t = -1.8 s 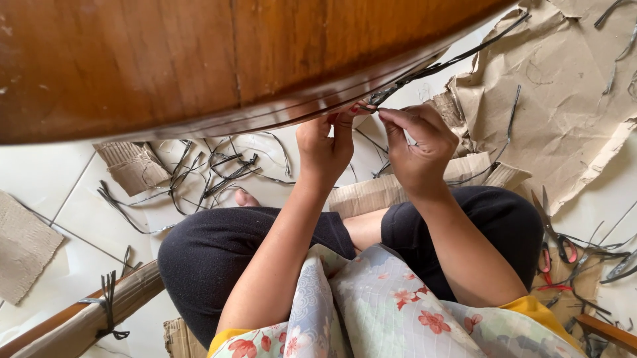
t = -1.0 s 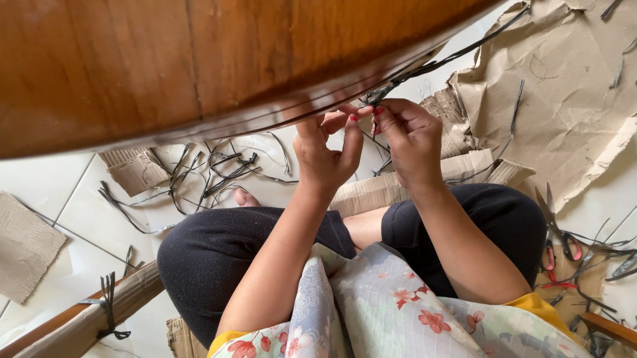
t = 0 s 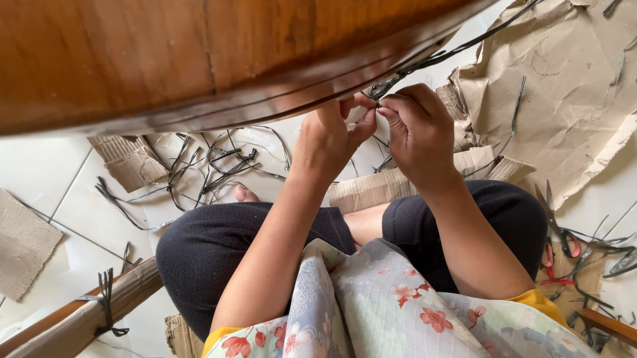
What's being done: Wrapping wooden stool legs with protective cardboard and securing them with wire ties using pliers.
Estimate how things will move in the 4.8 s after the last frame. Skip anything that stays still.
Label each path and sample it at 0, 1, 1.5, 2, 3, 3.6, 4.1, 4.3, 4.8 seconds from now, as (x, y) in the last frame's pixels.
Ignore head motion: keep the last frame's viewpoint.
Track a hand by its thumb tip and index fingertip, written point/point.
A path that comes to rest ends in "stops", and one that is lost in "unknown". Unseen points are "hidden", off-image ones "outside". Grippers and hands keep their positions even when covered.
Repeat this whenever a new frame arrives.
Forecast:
red plastic tie string: hidden hidden (411, 146) (411, 146) (412, 152) (411, 145) (407, 144) (386, 137) (388, 127)
left hand: (368, 111)/(348, 112) (352, 101)/(343, 94) (355, 98)/(352, 87) (368, 199)/(369, 179) (364, 173)/(356, 156) (408, 160)/(419, 166) (349, 151)/(353, 163) (353, 149)/(352, 156) (335, 144)/(336, 146)
right hand: (378, 104)/(380, 103) (386, 101)/(389, 104) (399, 94)/(402, 91) (415, 158)/(408, 158) (405, 140)/(401, 144) (426, 120)/(425, 98) (463, 105)/(469, 112) (376, 152)/(372, 127) (429, 123)/(420, 122)

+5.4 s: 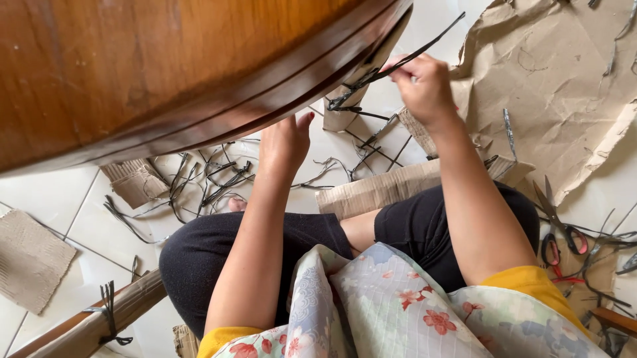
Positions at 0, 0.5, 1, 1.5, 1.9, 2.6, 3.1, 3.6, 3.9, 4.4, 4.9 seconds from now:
red plastic tie string: (339, 126) (317, 119) (321, 127) (318, 128) (351, 130) (336, 131) (338, 133) (334, 136) (329, 137) (333, 123) (338, 121)
left hand: (308, 117)/(294, 115) (309, 112)/(313, 111) (317, 123)/(320, 116) (315, 149)/(318, 148) (349, 132)/(351, 131) (344, 135)/(350, 137) (333, 124)/(332, 121) (344, 135)/(342, 136) (330, 137)/(337, 141) (305, 131)/(320, 127) (334, 123)/(338, 121)
right hand: (391, 69)/(382, 67) (372, 80)/(379, 89) (358, 84)/(364, 99) (363, 120)/(361, 122) (363, 151)/(364, 157) (351, 138)/(348, 133) (349, 137)/(337, 136) (344, 138)/(339, 141) (343, 143)/(337, 137) (364, 106)/(364, 113) (359, 105)/(363, 111)

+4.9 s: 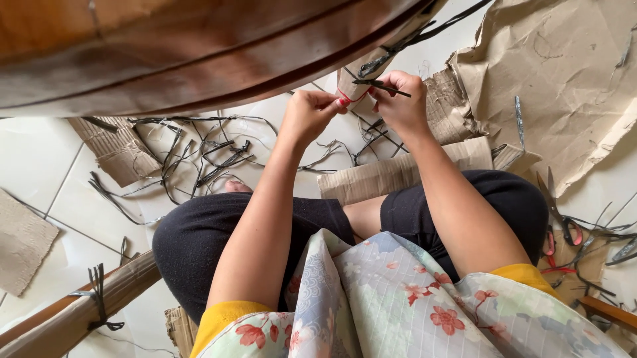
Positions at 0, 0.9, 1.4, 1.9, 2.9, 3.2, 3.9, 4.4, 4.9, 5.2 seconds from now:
red plastic tie string: (348, 100) (359, 106) (361, 108) (358, 110) (354, 106) (357, 106) (361, 106) (359, 105) (352, 104) (352, 107)
left hand: (341, 105)/(344, 103) (360, 110)/(357, 107) (361, 112)/(354, 109) (365, 121)/(355, 113) (350, 114)/(346, 115) (351, 114)/(348, 114) (354, 108)/(354, 109) (351, 116)/(349, 112) (341, 116)/(341, 112) (342, 120)/(342, 117)
right hand: (366, 87)/(370, 94) (375, 125)/(371, 121) (386, 100)/(384, 102) (356, 110)/(362, 110) (358, 109)/(365, 99) (357, 104)/(373, 95) (364, 105)/(367, 93) (362, 105)/(367, 100) (373, 98)/(369, 96) (370, 93)/(370, 96)

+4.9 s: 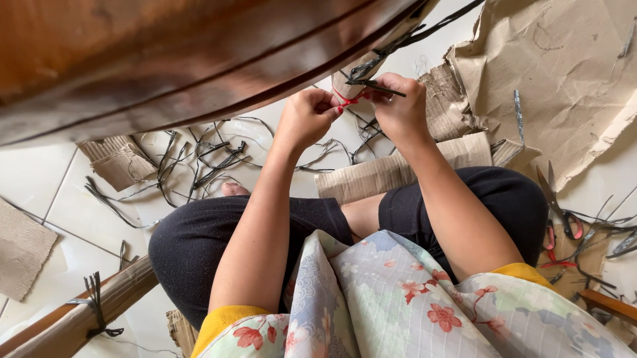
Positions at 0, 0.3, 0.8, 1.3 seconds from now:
red plastic tie string: (347, 101) (347, 105) (358, 105) (370, 113)
left hand: (337, 114)/(337, 109) (338, 117)/(338, 115) (339, 118)/(337, 104) (352, 133)/(357, 126)
right hand: (369, 94)/(365, 92) (366, 89)/(366, 92) (356, 97)/(374, 68) (357, 100)/(356, 71)

